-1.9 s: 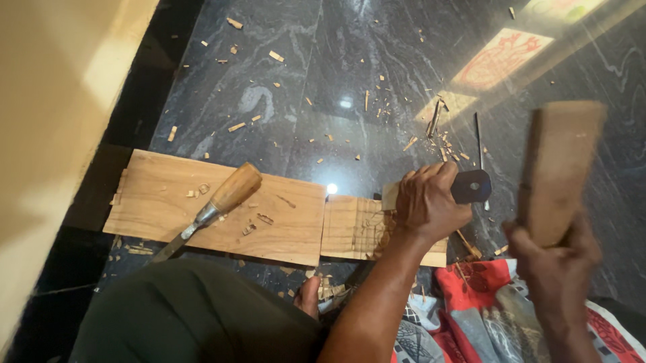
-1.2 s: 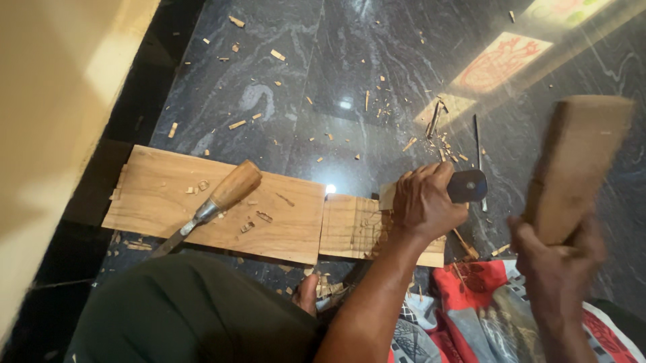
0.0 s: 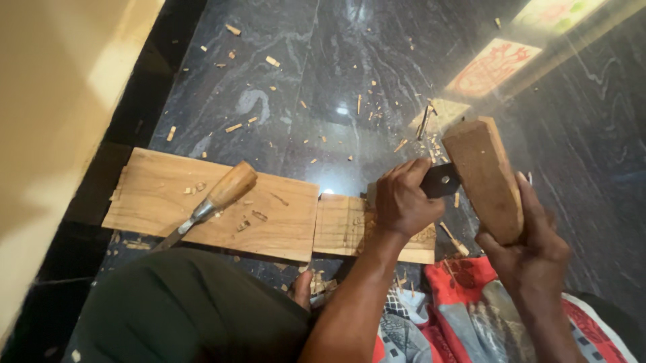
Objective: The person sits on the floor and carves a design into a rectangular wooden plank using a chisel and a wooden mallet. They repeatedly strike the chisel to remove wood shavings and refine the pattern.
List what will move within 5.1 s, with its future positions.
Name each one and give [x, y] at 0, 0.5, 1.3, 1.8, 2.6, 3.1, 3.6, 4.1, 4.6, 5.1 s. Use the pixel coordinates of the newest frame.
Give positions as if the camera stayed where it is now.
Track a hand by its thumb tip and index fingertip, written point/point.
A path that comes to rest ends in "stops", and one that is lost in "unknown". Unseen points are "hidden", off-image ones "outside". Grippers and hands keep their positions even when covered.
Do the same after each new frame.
wooden block mallet: [487, 182] [557, 188] [545, 185] [521, 174] [526, 173] [515, 179] [490, 179] [504, 177] [552, 187] [548, 184]
flat steel blade with a hole: [414, 188] [447, 205] [422, 192] [417, 189] [419, 190] [418, 192] [412, 188] [410, 192] [422, 197] [415, 191]
left hand: [435, 188]/[428, 174] [469, 210]/[465, 188] [453, 190]/[439, 177] [443, 188]/[432, 178] [449, 192]/[435, 179] [449, 192]/[434, 182] [438, 187]/[428, 177] [439, 192]/[430, 181] [451, 195]/[440, 183] [443, 189]/[432, 177]
right hand: [482, 227]/[528, 177] [510, 227]/[530, 217] [502, 228]/[520, 217] [493, 224]/[538, 181] [492, 222]/[524, 189] [490, 225]/[518, 195] [490, 227]/[528, 189] [487, 228]/[532, 186] [511, 232]/[545, 204] [506, 230]/[540, 206]

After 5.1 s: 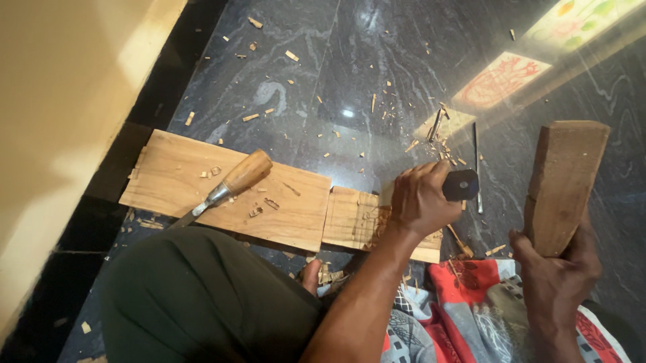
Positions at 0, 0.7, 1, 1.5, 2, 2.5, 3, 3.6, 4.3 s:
wooden block mallet: [564, 188] [514, 180] [511, 191] [495, 210] [482, 202] [480, 204] [480, 204] [488, 210] [487, 206]
flat steel blade with a hole: [430, 190] [421, 189] [329, 129] [326, 149] [323, 153] [329, 143] [326, 145] [314, 152] [293, 161]
red and grey patterned cloth: [483, 320] [483, 320] [483, 320] [483, 320] [483, 320] [483, 320] [483, 320] [483, 320] [457, 359]
left hand: [457, 189]/[448, 176] [444, 187]/[439, 170] [347, 104]/[354, 104] [307, 112]/[312, 114] [337, 155]/[328, 133] [338, 140]/[329, 121] [328, 139]/[326, 128] [316, 143]/[311, 138] [292, 144]/[296, 142]
right hand: [519, 232]/[554, 209] [491, 228]/[544, 178] [492, 233]/[512, 201] [474, 248]/[490, 237] [468, 239]/[487, 229] [464, 239]/[487, 232] [464, 237]/[490, 227] [473, 230]/[507, 208] [432, 296]/[422, 283]

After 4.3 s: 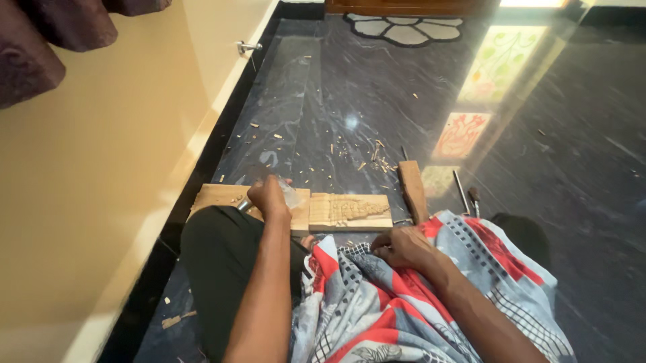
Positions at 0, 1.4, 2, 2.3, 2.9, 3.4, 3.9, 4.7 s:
flat steel blade with a hole: [277, 188] [131, 224] [269, 208] [275, 216] [297, 157] [281, 146] [298, 170] [304, 184]
red and grey patterned cloth: [414, 293] [340, 282] [350, 301] [350, 295] [356, 298] stops
left hand: [274, 178]/[276, 178] [147, 229]/[143, 242] [254, 225]/[251, 222] [260, 226]/[259, 225] [300, 170]/[297, 178] [276, 142]/[287, 143] [302, 175]/[303, 171] [315, 199]/[302, 197]
right hand: [381, 250]/[375, 246] [270, 203]/[271, 195] [302, 250]/[302, 254] [308, 250]/[304, 247] [376, 230]/[379, 228] [402, 207]/[405, 201] [422, 199]/[431, 198] [424, 195]/[431, 196]

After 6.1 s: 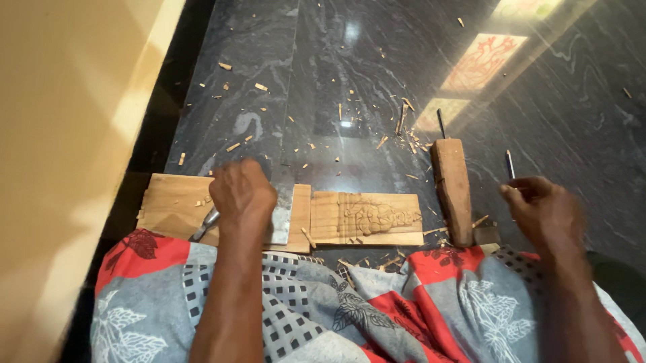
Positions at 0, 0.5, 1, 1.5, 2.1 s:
wooden-handled chisel: [215, 214] [222, 211] [242, 178] [264, 186] [266, 168]
left hand: [258, 183]/[253, 178] [247, 172]/[237, 166] [189, 115]/[176, 107] [209, 121]/[227, 128] [228, 125]/[239, 123]
right hand: [502, 192]/[510, 189] [450, 214]/[472, 211] [447, 217]/[468, 212] [448, 214]/[468, 213] [442, 215]/[467, 215]

